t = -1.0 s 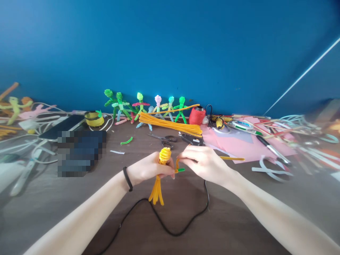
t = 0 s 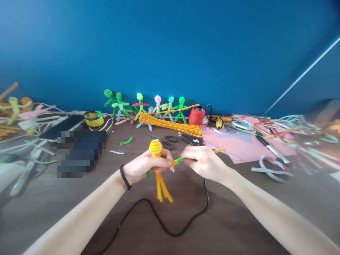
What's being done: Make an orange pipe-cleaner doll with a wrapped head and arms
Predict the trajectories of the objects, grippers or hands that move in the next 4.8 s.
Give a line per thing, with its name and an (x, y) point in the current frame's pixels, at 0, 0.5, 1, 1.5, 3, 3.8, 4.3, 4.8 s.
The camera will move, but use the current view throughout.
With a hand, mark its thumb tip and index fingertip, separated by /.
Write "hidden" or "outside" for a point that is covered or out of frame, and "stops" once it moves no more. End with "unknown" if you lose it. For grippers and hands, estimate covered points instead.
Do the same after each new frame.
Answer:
orange pipe-cleaner doll: (158, 166) (157, 165) (161, 171) (156, 163) (153, 161) (157, 168) (153, 161) (156, 169)
left hand: (173, 163)/(172, 168) (175, 158)/(175, 167) (178, 172)/(179, 180) (172, 157)/(173, 163) (170, 155)/(170, 162) (173, 168)/(174, 175) (169, 153)/(170, 160) (176, 170)/(176, 177)

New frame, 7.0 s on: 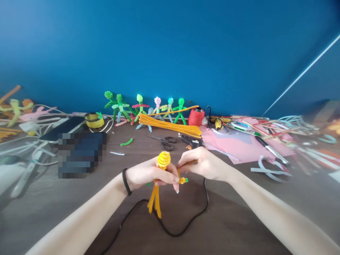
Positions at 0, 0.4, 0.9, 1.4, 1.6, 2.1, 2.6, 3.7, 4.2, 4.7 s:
orange pipe-cleaner doll: (159, 178) (160, 172) (159, 164) (162, 161) (160, 158) (161, 165) (162, 172) (161, 159) (162, 168) (164, 179)
orange pipe cleaner: (183, 165) (183, 161) (180, 159) (181, 154) (177, 153) (178, 158) (180, 163) (175, 152) (180, 160) (180, 167)
left hand: (178, 182)/(178, 190) (177, 173)/(179, 181) (174, 156)/(173, 164) (172, 155)/(171, 159) (170, 151)/(169, 157) (173, 157)/(172, 162) (176, 170)/(174, 175) (170, 150)/(169, 155) (175, 161)/(174, 165) (178, 178)/(176, 182)
right hand: (181, 171)/(177, 172) (184, 162)/(179, 165) (183, 161)/(180, 163) (185, 155)/(180, 158) (182, 158)/(178, 160) (180, 158)/(180, 163) (181, 160)/(178, 164) (180, 159)/(175, 158) (180, 162)/(176, 164) (183, 163)/(180, 165)

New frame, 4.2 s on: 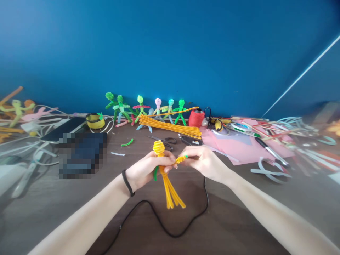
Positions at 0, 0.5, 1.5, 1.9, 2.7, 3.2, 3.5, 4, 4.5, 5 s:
orange pipe-cleaner doll: (163, 169) (164, 179) (163, 163) (162, 159) (167, 175) (166, 169) (164, 165) (164, 164) (165, 172) (166, 172)
orange pipe cleaner: (180, 160) (180, 168) (178, 160) (176, 157) (180, 166) (179, 162) (175, 159) (176, 161) (180, 166) (179, 166)
left hand: (176, 161)/(175, 166) (179, 178)/(176, 182) (173, 158)/(170, 162) (171, 154)/(171, 155) (178, 173)/(178, 177) (175, 165)/(176, 169) (173, 159)/(172, 164) (173, 158)/(171, 162) (175, 168)/(174, 172) (176, 169)/(176, 173)
right hand: (180, 162)/(176, 165) (184, 163)/(181, 166) (182, 163)/(181, 166) (180, 163)/(180, 168) (181, 163)/(179, 166) (183, 162)/(181, 166) (179, 165)/(175, 168) (176, 168)/(176, 171) (181, 166)/(177, 165) (177, 164)/(180, 169)

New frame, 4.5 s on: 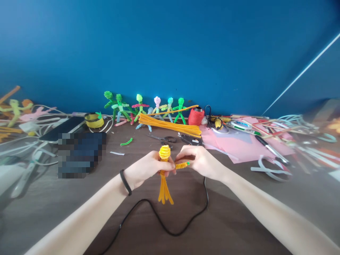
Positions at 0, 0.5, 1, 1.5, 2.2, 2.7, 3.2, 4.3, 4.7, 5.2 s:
orange pipe-cleaner doll: (164, 171) (165, 171) (167, 164) (168, 161) (167, 159) (165, 159) (168, 172) (164, 159) (166, 163) (168, 174)
orange pipe cleaner: (179, 165) (178, 165) (178, 159) (180, 155) (179, 155) (177, 156) (180, 167) (173, 154) (179, 158) (177, 167)
left hand: (174, 167)/(173, 171) (175, 168)/(175, 172) (173, 161)/(175, 161) (171, 160)/(173, 157) (172, 155)/(173, 156) (171, 157)/(172, 157) (174, 171)/(175, 175) (170, 153)/(169, 157) (173, 160)/(172, 164) (175, 173)/(175, 177)
right hand: (180, 165)/(176, 164) (176, 163)/(180, 168) (179, 154)/(184, 162) (182, 150)/(187, 160) (181, 151)/(185, 160) (180, 161)/(178, 165) (180, 161)/(183, 162) (176, 161)/(172, 163) (177, 164)/(180, 166) (177, 163)/(180, 162)

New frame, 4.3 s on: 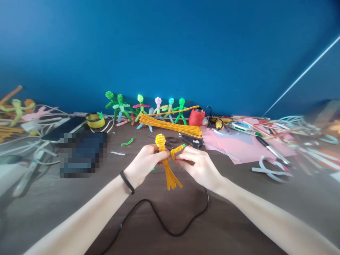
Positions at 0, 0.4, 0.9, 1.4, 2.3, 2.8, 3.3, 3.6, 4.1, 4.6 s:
orange pipe-cleaner doll: (165, 159) (167, 164) (170, 175) (166, 167) (168, 171) (170, 172) (173, 169) (173, 170) (174, 171) (172, 162)
orange pipe cleaner: (174, 154) (180, 158) (178, 168) (181, 162) (179, 167) (184, 156) (186, 152) (187, 151) (185, 155) (180, 160)
left hand: (171, 154)/(170, 157) (174, 160)/(173, 165) (176, 174)/(176, 178) (172, 164)/(170, 168) (174, 169)/(173, 173) (175, 171)/(176, 173) (178, 164)/(178, 165) (177, 164)/(177, 166) (176, 167)/(179, 169) (173, 158)/(173, 161)
right hand: (177, 161)/(173, 164) (178, 164)/(181, 166) (178, 163)/(181, 163) (177, 163)/(177, 168) (178, 163)/(179, 164) (178, 159)/(179, 160) (182, 154)/(185, 156) (183, 153)/(185, 155) (180, 155)/(182, 159) (179, 163)/(174, 163)

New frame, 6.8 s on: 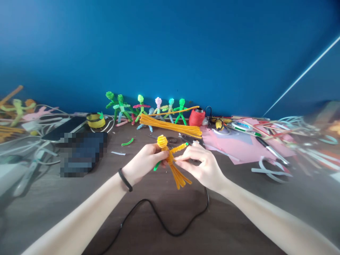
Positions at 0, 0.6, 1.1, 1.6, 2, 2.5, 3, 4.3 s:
orange pipe-cleaner doll: (170, 158) (172, 168) (173, 176) (174, 172) (170, 159) (172, 163) (174, 163) (174, 165)
orange pipe cleaner: (176, 152) (180, 161) (180, 169) (176, 164) (178, 151) (180, 154) (182, 156) (179, 158)
left hand: (171, 154)/(169, 160) (175, 164)/(174, 169) (176, 174)/(176, 177) (177, 167)/(175, 171) (175, 154)/(174, 159) (175, 156)/(174, 160) (176, 155)/(175, 159) (179, 163)/(174, 160)
right hand: (178, 162)/(177, 165) (178, 163)/(179, 162) (179, 161)/(179, 164) (176, 164)/(177, 171) (179, 162)/(173, 162) (177, 163)/(178, 162) (177, 167)/(181, 158) (175, 166)/(180, 161)

